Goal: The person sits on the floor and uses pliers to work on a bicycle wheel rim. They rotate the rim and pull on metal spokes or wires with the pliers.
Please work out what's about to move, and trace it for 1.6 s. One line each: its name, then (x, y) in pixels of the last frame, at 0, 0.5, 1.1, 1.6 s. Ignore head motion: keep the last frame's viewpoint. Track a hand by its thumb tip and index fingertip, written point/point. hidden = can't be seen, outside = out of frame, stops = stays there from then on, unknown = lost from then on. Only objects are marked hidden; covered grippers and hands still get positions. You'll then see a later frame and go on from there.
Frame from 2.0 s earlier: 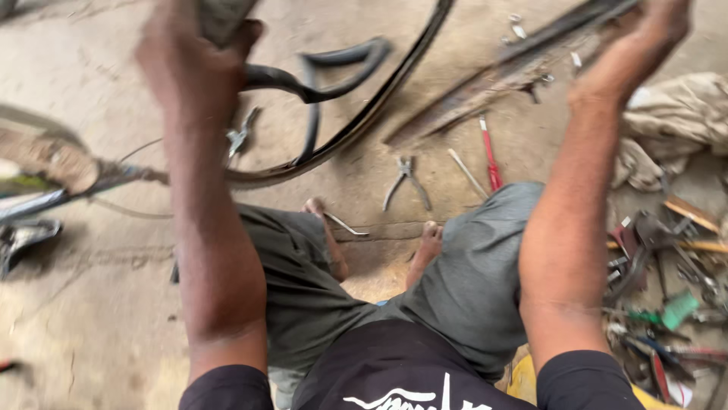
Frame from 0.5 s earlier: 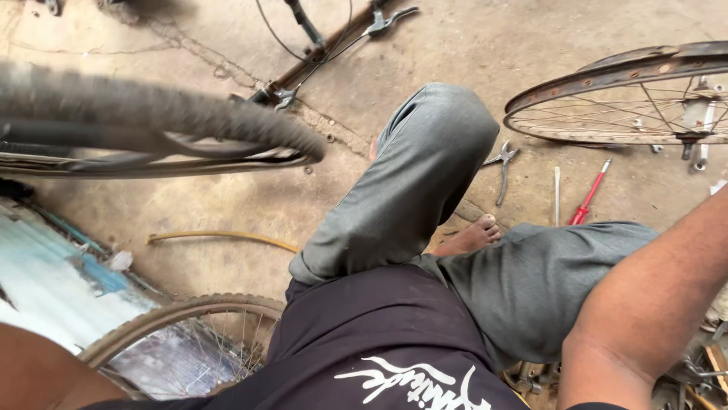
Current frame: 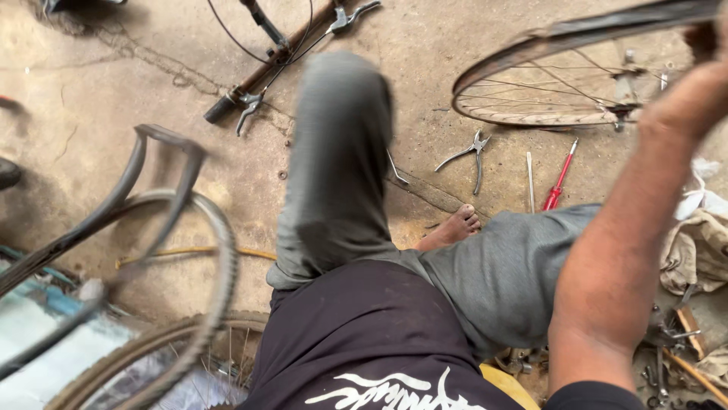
rusty spoked bicycle wheel: (603, 66) (577, 47) (592, 51) (601, 70)
bicycle tire with black inner tube: (148, 273) (274, 149) stops
thin dark rubber rim strip: (591, 23) outside (668, 15) (682, 19)
left hand: (104, 204)/(72, 197) (497, 68)/outside (509, 62)/outside (561, 46)/outside
right hand: outside/(717, 16) outside/(714, 25) outside (695, 51)/(700, 38)

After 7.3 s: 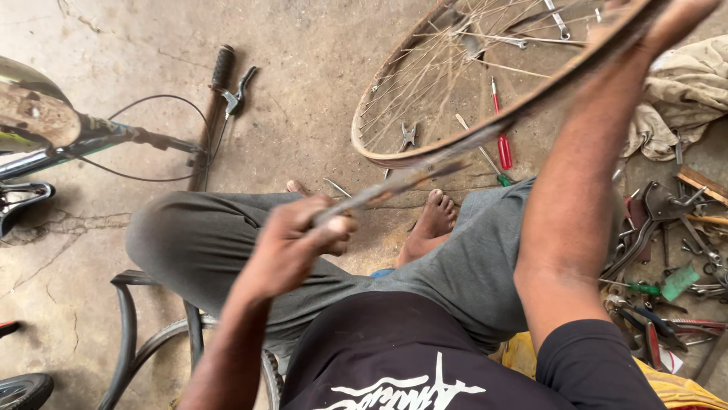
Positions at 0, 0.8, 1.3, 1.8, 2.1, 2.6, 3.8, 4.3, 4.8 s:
rusty spoked bicycle wheel: (483, 68) (455, 71) (434, 72) (425, 71) (387, 62) (389, 92) (289, 81) (349, 60) (404, 62)
metal pliers: (407, 139) (407, 139) (407, 139) (407, 139) (407, 139) (407, 139) (397, 146) (406, 166) (381, 187)
left hand: (345, 223)/(351, 233) (133, 327)/(123, 301) (177, 225)/(143, 217) (378, 212)/(365, 193) (381, 187)/(365, 178) (428, 71)/(395, 7) (234, 22)/(227, 28) (301, 51)/(273, 37) (361, 27)/(336, 22)

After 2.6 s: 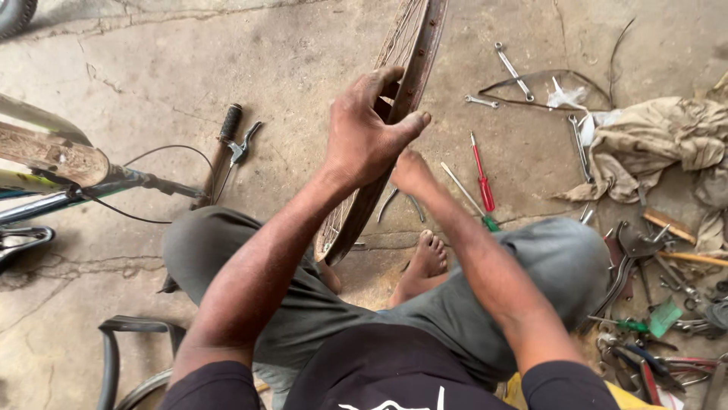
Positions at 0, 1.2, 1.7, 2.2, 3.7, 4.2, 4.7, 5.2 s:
rusty spoked bicycle wheel: (387, 131) (299, 118) (353, 103) (400, 108) (402, 131) (409, 124) (404, 129) (398, 130)
metal pliers: (400, 199) (392, 183) (400, 201) (378, 215) (353, 182) (360, 192) (356, 204) (367, 191)
left hand: (420, 115)/(393, 64) (256, 69)/(250, 73) (313, 94)/(290, 82) (364, 78)/(343, 73) (368, 88)/(356, 102) (379, 99)/(365, 94) (383, 103)/(366, 97) (371, 86)/(359, 108)
right hand: (383, 154)/(384, 136) (401, 212)/(415, 189) (408, 219)/(409, 210) (385, 243)/(379, 233) (349, 209)/(354, 192) (338, 223)/(346, 219) (362, 230)/(370, 231) (371, 221)/(376, 219)

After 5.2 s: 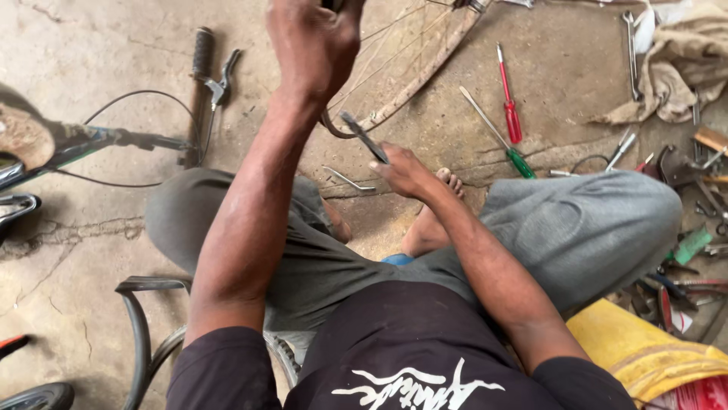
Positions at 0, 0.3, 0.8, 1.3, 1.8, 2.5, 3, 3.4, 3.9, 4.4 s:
metal pliers: (366, 139) (361, 138) (352, 138) (354, 136) (354, 139) (349, 143) (344, 144) (342, 154) (359, 141) (361, 143)
left hand: outside/(341, 20) outside/(343, 20) (372, 1)/(353, 12) (372, 1)/(352, 21) (380, 11)/(348, 14) outside/(333, 32) outside/(336, 28) (382, 10)/(353, 3) (362, 7)/(344, 18) (353, 2)/(342, 39)
right hand: (372, 162)/(378, 158) (369, 162)/(372, 157) (350, 152)/(352, 143) (351, 149)/(349, 128) (365, 158)/(370, 151) (356, 167)/(358, 160) (342, 157)/(345, 153) (341, 178)/(343, 168) (366, 157)/(376, 152) (367, 164)/(366, 150)

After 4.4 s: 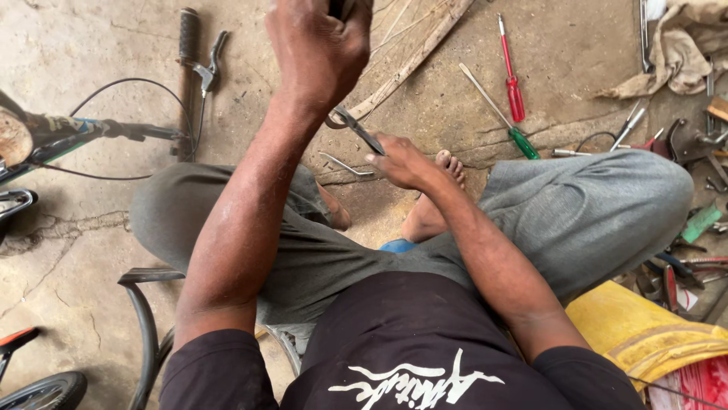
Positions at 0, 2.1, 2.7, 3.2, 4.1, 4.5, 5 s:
rusty spoked bicycle wheel: (398, 40) (387, 42) (395, 46) (409, 2) (412, 10) (412, 18) (414, 9)
left hand: outside/(346, 24) outside/(331, 5) outside/(339, 24) outside/(341, 7) outside outside outside
right hand: (368, 156)/(368, 141) (372, 170)/(375, 155) (351, 152)/(353, 127) (368, 150)/(366, 144) (376, 147)/(379, 122) (372, 148)/(371, 119) (364, 145)/(365, 122)

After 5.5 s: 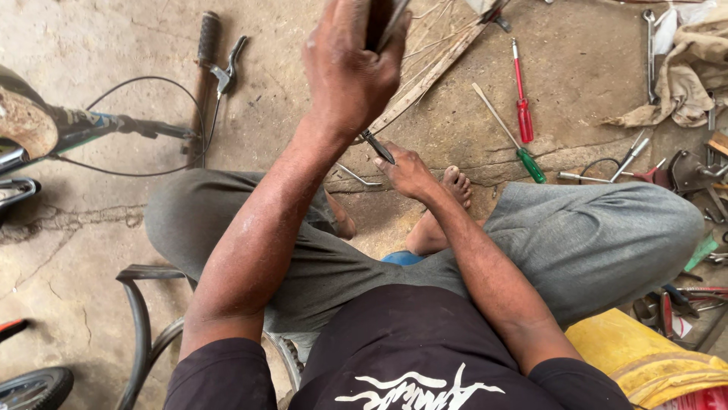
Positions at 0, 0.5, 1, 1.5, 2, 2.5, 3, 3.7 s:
rusty spoked bicycle wheel: (430, 48) (423, 27) (426, 14) (415, 36) (420, 41) (427, 34) (412, 49) (411, 58)
metal pliers: (379, 148) (386, 159) (390, 160) (392, 151) (388, 153) (378, 161) (372, 159) (367, 162)
left hand: (405, 15)/outside (411, 28)/outside (406, 27)/outside (394, 7)/(377, 8) (404, 12)/(384, 1) (418, 15)/(389, 13) (391, 8)/(371, 23) (404, 21)/(386, 11)
right hand: (377, 160)/(380, 145) (379, 165)/(383, 145) (384, 163)/(391, 161) (397, 170)/(405, 164) (385, 166)/(385, 148) (372, 175)/(377, 168) (381, 183)/(394, 171) (360, 173)/(360, 145)

